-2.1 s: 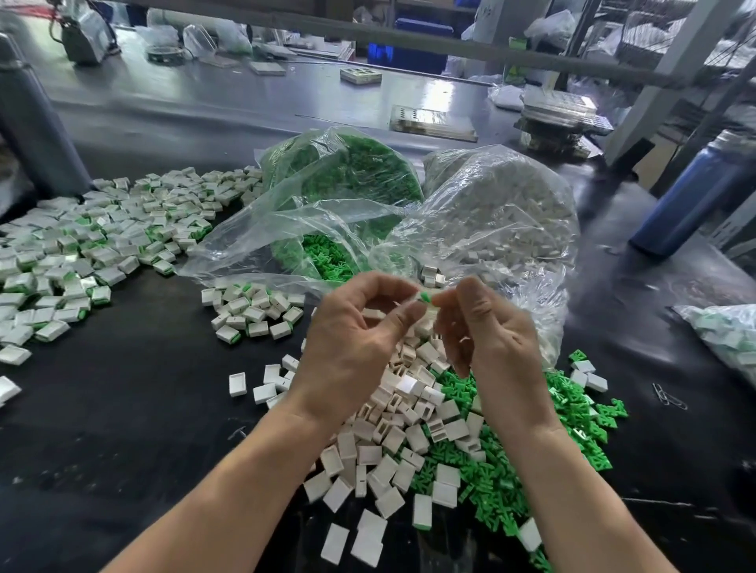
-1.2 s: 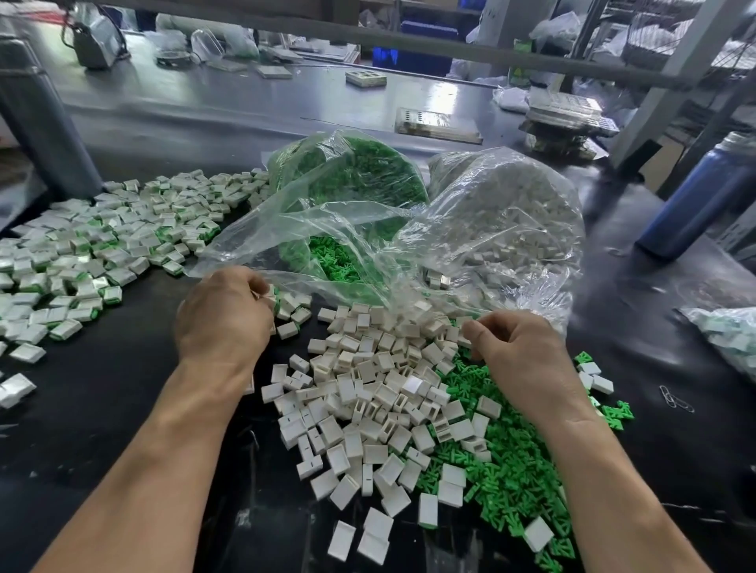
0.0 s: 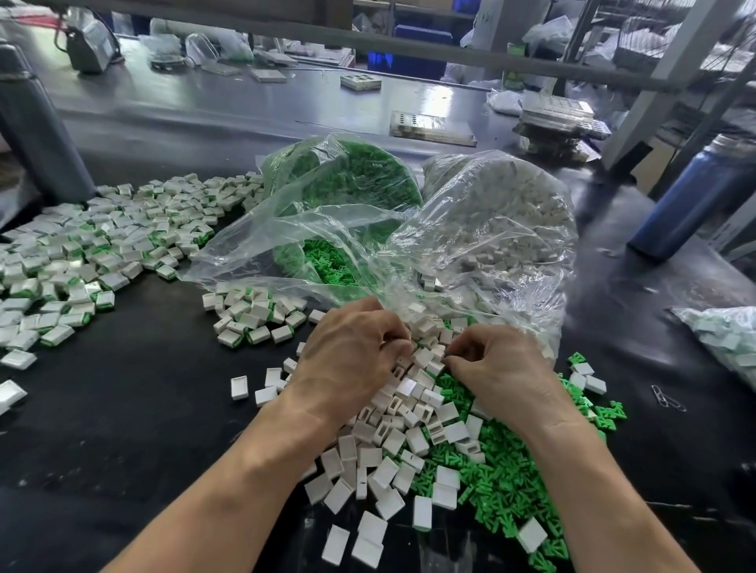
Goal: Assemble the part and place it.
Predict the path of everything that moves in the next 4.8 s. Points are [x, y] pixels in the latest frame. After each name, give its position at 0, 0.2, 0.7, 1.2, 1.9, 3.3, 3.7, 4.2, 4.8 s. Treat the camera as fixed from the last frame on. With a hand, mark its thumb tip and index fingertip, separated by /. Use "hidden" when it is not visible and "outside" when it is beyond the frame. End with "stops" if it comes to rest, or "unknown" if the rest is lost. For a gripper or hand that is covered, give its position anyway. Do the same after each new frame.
white plastic housing: [393, 334] [395, 328] [400, 312] [407, 314] [409, 327] [426, 318] [442, 323] [444, 328] [441, 330]
green plastic insert: hidden hidden [434, 308] [425, 311] [420, 329] [443, 319] [456, 325] hidden hidden
left hand: [414, 347]/[411, 346] [398, 317]/[399, 316] [406, 319]/[407, 306] [414, 325]/[423, 303] [411, 340]/[408, 327] [432, 325]/[431, 315] [449, 334]/[447, 322] [450, 340]/[448, 331] [447, 339]/[449, 333]
right hand: [444, 353]/[447, 357] [449, 326]/[452, 328] [437, 320]/[430, 305] [428, 327]/[427, 307] [428, 336]/[421, 323] [468, 284]/[414, 308] [461, 286]/[413, 316] [459, 295]/[408, 316] [457, 299]/[401, 310]

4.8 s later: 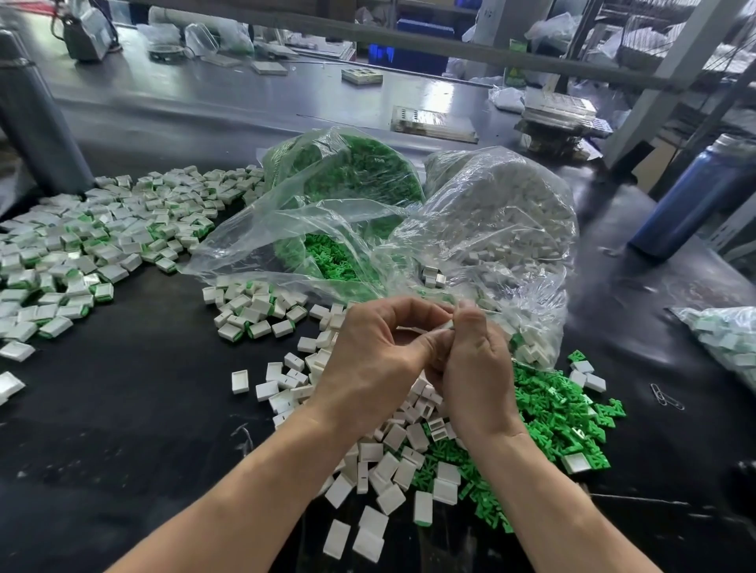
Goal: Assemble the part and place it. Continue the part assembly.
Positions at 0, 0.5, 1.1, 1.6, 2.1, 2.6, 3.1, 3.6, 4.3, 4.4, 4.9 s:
white plastic housing: [444, 326] [441, 319] [411, 313] hidden hidden hidden hidden hidden hidden hidden hidden
green plastic insert: hidden [454, 320] [420, 312] hidden hidden hidden hidden hidden hidden hidden hidden
white plastic housing: hidden hidden hidden hidden hidden hidden hidden [370, 300] [387, 302] [390, 302] [405, 303]
green plastic insert: hidden hidden hidden hidden hidden hidden hidden hidden hidden [442, 329] [428, 308]
left hand: [449, 335]/[451, 329] [447, 328]/[446, 322] [419, 322]/[415, 309] [324, 298]/[325, 293] [293, 294]/[285, 281] [318, 310]/[326, 297] [340, 299]/[339, 290] [360, 309]/[373, 293] [380, 299]/[376, 293] [386, 301]/[382, 297] [394, 307]/[404, 291]
right hand: [460, 295]/[404, 306] [465, 282]/[412, 314] [422, 313]/[419, 313] [440, 315]/[438, 326] [448, 316]/[444, 329] [447, 317]/[445, 331] [453, 326]/[457, 343] [437, 369]/[444, 364] [448, 324]/[450, 327] [446, 320]/[446, 319] [430, 323]/[426, 309]

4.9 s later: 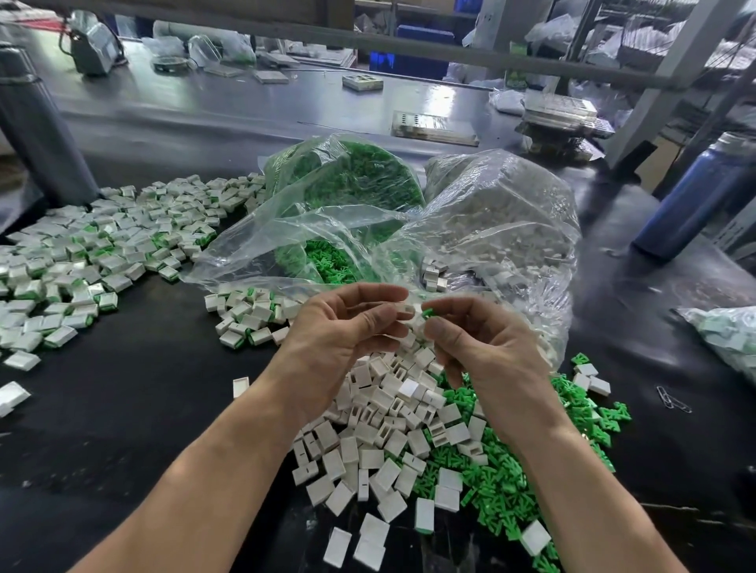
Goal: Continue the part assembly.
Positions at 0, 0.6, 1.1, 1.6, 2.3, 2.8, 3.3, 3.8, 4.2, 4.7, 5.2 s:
white plastic housing: [404, 308] [411, 313] [406, 314] [408, 316] [413, 320] [408, 319] [405, 327] [407, 320] [426, 312] [451, 328] [449, 330]
green plastic insert: [428, 313] [432, 310] [433, 308] [426, 310] [427, 314] [419, 320] [418, 328] [417, 323] [441, 313] [465, 328] hidden
left hand: [393, 313]/[403, 296] [404, 321]/[409, 301] [406, 328]/[411, 303] [408, 329]/[412, 306] [419, 329]/[417, 308] [403, 327]/[414, 308] [403, 333]/[410, 327] [403, 326]/[411, 320] [432, 321]/[434, 310] [455, 343]/[454, 328] [454, 341]/[452, 326]
right hand: [429, 328]/[425, 314] [433, 325]/[431, 307] [441, 313]/[434, 308] [432, 317]/[429, 317] [433, 317]/[429, 322] [420, 334]/[423, 328] [418, 341]/[421, 335] [419, 336]/[416, 330] [459, 285]/[406, 334] [463, 293]/[423, 329] [463, 294]/[410, 310]

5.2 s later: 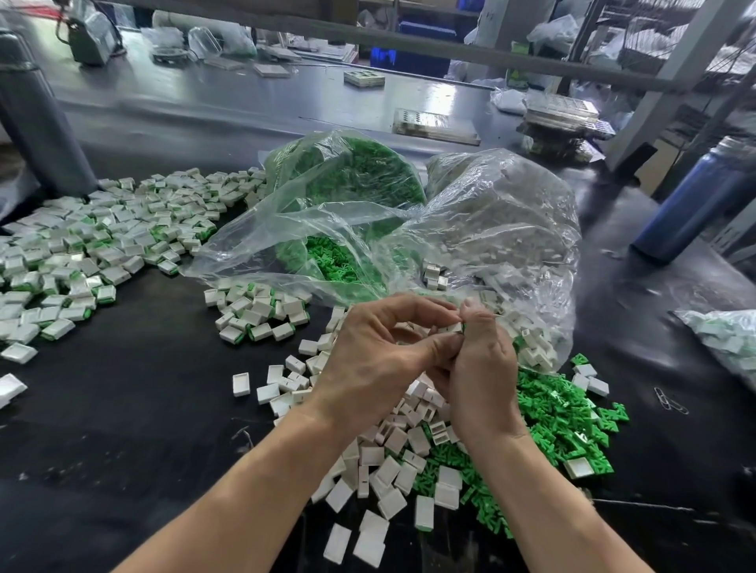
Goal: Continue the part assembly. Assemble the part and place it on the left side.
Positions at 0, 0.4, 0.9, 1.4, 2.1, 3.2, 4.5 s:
white plastic housing: [451, 328] [449, 327] [444, 328] [411, 302] [354, 287] hidden hidden
left hand: [456, 339]/[455, 324] [452, 337]/[451, 324] [449, 339]/[448, 325] [416, 316]/[416, 302] [355, 297]/[355, 287] [343, 319]/[341, 321] [386, 307]/[390, 282]
right hand: [466, 293]/[413, 308] [466, 294]/[410, 308] [461, 294]/[407, 314] [451, 296]/[428, 309] [454, 305]/[442, 317] [458, 349]/[465, 352] [464, 318]/[454, 300]

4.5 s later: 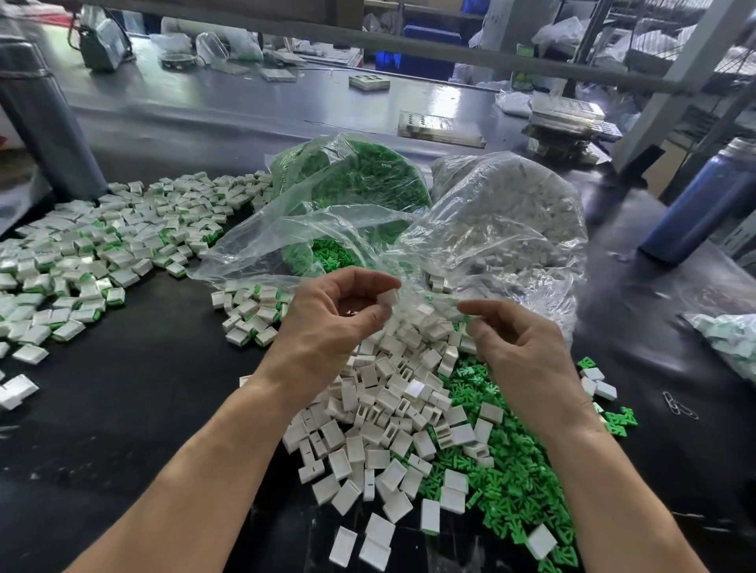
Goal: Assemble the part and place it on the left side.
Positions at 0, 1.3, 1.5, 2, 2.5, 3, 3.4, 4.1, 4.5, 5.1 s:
white plastic housing: [387, 297] [417, 316] [417, 315] [421, 321] [423, 340] [421, 349] [424, 326] [422, 315] stops
green plastic insert: hidden [437, 315] [434, 315] [432, 327] [430, 339] hidden hidden [433, 316] hidden hidden
left hand: [392, 310]/[396, 285] [417, 326]/[421, 306] [417, 325]/[420, 305] [422, 329]/[420, 312] [416, 342]/[422, 329] [404, 346]/[425, 341] [409, 332]/[424, 322] [427, 324]/[429, 312] [416, 329]/[427, 326] [427, 323]/[440, 322]
right hand: [470, 321]/[460, 303] [446, 320]/[443, 306] [443, 324]/[435, 303] [434, 330]/[432, 314] [431, 345]/[440, 315] [425, 354]/[428, 336] [431, 334]/[438, 310] [440, 320]/[436, 322] [434, 329]/[435, 330] [440, 321]/[438, 325]

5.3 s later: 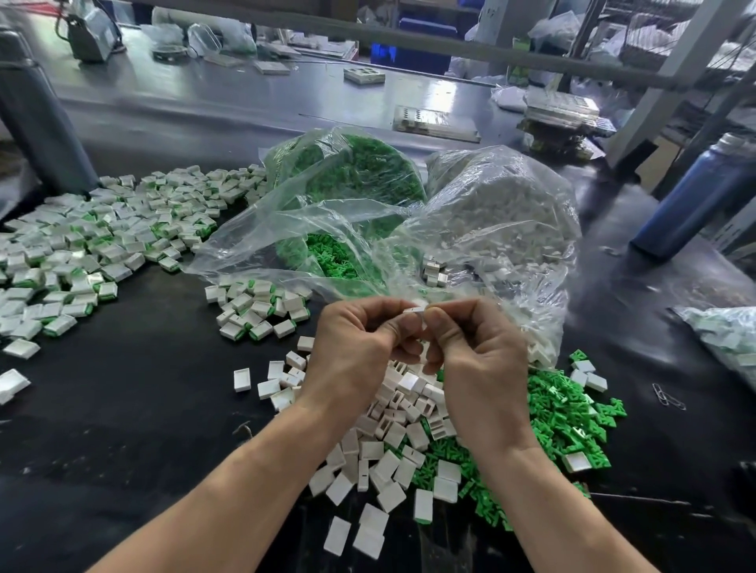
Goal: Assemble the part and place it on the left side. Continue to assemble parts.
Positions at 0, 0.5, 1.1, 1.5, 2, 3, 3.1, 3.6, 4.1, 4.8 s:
white plastic housing: [415, 311] [411, 316] [454, 326] [451, 328] [450, 327] [453, 325] [451, 323] [414, 303] hidden hidden
green plastic insert: hidden hidden [470, 328] [463, 326] [463, 327] hidden hidden [422, 304] hidden hidden
left hand: [419, 318]/[434, 314] [413, 321]/[425, 323] [451, 331]/[454, 326] [453, 336]/[458, 327] [450, 337]/[455, 326] [454, 334]/[459, 324] [452, 334]/[457, 323] [420, 314]/[423, 297] [375, 311]/[376, 304] [286, 284]/[274, 276]
right hand: [430, 316]/[427, 322] [428, 325]/[424, 331] [469, 285]/[426, 326] [461, 299]/[422, 315] [463, 294]/[423, 321] [469, 295]/[414, 293] [467, 291]/[414, 299] [430, 310]/[424, 305] [440, 308]/[435, 314] [458, 319]/[461, 341]

